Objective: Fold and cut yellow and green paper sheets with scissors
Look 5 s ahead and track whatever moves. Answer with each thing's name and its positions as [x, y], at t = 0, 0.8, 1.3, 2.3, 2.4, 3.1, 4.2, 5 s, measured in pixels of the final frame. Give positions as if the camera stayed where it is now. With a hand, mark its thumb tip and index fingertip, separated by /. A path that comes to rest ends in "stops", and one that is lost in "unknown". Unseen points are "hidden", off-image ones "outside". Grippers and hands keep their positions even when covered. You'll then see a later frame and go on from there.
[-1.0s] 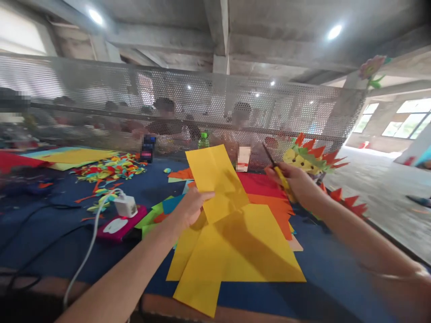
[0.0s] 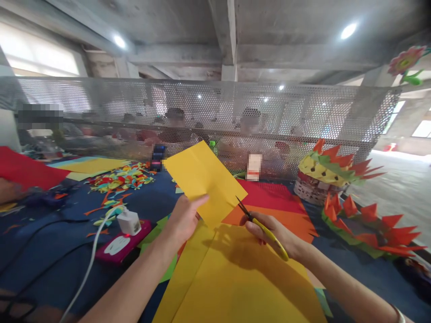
yellow and red handled scissors: [259, 226] [261, 231] [259, 231] [259, 232] stops
creased yellow paper sheet: [205, 181] [212, 189] [213, 188] [212, 188] [212, 188] [218, 192] stops
left hand: [216, 195]/[213, 185] [221, 202]/[221, 193] [222, 200]/[221, 192] [219, 201]/[220, 190] [219, 201]/[220, 190] [227, 205]/[226, 194] [228, 207]/[229, 196] [229, 208]/[230, 198]
right hand: [245, 223]/[242, 228] [245, 227]/[247, 239] [246, 227]/[247, 240] [246, 229]/[249, 242] [245, 229]/[251, 242] [245, 228]/[249, 241] [246, 231]/[249, 242] [248, 230]/[253, 243]

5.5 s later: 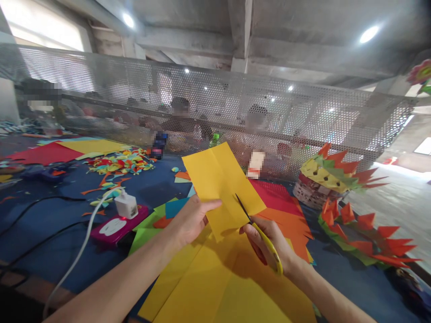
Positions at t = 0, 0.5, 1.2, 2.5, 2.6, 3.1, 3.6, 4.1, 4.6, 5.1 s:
creased yellow paper sheet: [222, 187] [222, 186] [224, 194] [226, 198] [228, 201] [228, 202] [229, 204] [232, 207] stops
left hand: [228, 201]/[230, 190] [227, 201]/[229, 190] [234, 208]/[237, 198] [237, 213]/[239, 203] [238, 214]/[240, 207] [241, 217]/[242, 209] [241, 218]/[242, 212] stops

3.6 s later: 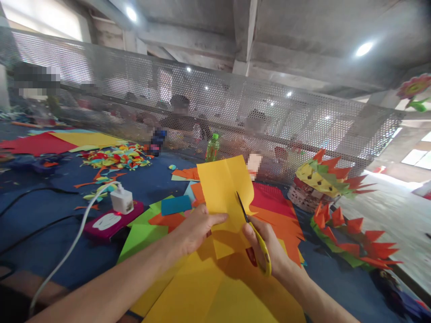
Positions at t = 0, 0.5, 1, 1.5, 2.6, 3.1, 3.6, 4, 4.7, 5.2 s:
creased yellow paper sheet: [226, 203] [229, 206] [229, 205] [229, 206] [225, 214] [229, 221] [228, 223] [228, 223] [229, 226] [230, 228]
left hand: [237, 217]/[238, 211] [240, 220]/[240, 214] [239, 219]/[240, 211] [239, 219]/[240, 211] [227, 195]/[224, 191] [231, 202]/[229, 196] [231, 202]/[230, 198] [231, 202]/[229, 197] [233, 206]/[230, 201] [234, 207]/[233, 202]
right hand: [241, 225]/[242, 236] [241, 225]/[243, 236] [235, 225]/[244, 236] [236, 225]/[247, 236] [233, 234]/[236, 241] [238, 231]/[236, 238] [238, 230]/[244, 242] [239, 228]/[244, 242] [237, 230]/[241, 239] unknown

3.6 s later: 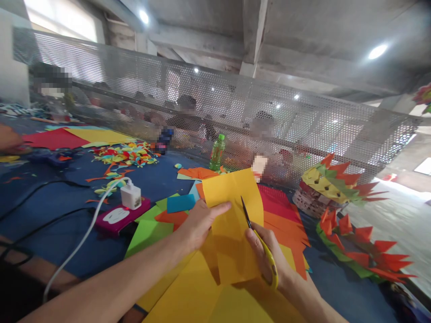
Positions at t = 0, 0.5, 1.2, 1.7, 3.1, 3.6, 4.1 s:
creased yellow paper sheet: [234, 224] [234, 224] [234, 227] [236, 229] [236, 236] stops
left hand: [238, 203]/[236, 199] [238, 203]/[235, 198] [239, 207]/[236, 202] [241, 208]/[239, 203] [241, 212]/[239, 206] [241, 213]/[238, 206] [242, 216]/[240, 207]

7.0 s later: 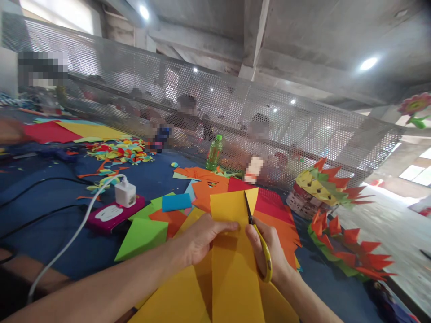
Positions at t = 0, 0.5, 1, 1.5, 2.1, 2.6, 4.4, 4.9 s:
yellow and red handled scissors: [255, 231] [257, 230] [256, 229] [257, 231] [267, 222] [260, 238] hidden outside
creased yellow paper sheet: [234, 249] [234, 252] [233, 252] [232, 254] [229, 242] [231, 238] hidden [282, 316]
long yellow paper strip: hidden hidden hidden hidden [167, 307] [167, 307] [167, 307] [180, 297]
left hand: [246, 227]/[244, 219] [246, 231]/[245, 221] [246, 232]/[246, 222] [250, 233]/[250, 226] [238, 217]/[235, 211] [239, 215]/[238, 211] [219, 210]/[216, 205] [215, 272]/[215, 230]
right hand: [243, 226]/[247, 238] [246, 223]/[252, 239] [245, 223]/[249, 239] [247, 221]/[252, 239] [248, 213]/[255, 220] [242, 244]/[248, 234] unknown

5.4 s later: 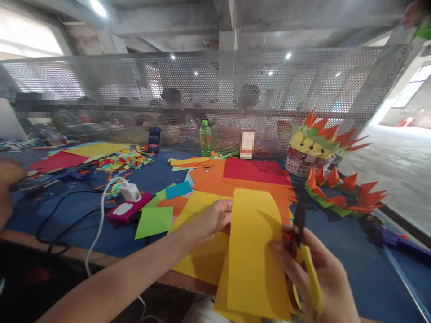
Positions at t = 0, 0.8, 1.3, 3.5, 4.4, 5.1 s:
yellow and red handled scissors: [301, 256] [284, 239] [300, 240] [300, 236] [306, 242] [306, 242]
creased yellow paper sheet: [257, 251] [243, 235] [242, 219] [246, 212] stops
small orange paper card: hidden hidden hidden hidden [240, 243] [252, 244]
left hand: [249, 216]/[247, 215] [238, 207]/[236, 201] [227, 202]/[226, 194] [172, 203]/[176, 209] [217, 231]/[238, 232] [203, 222]/[198, 220]
right hand: [273, 244]/[277, 232] [268, 236]/[268, 228] [302, 244]/[301, 229] [305, 246]/[305, 235] [251, 249]/[257, 270] [259, 251]/[262, 263]

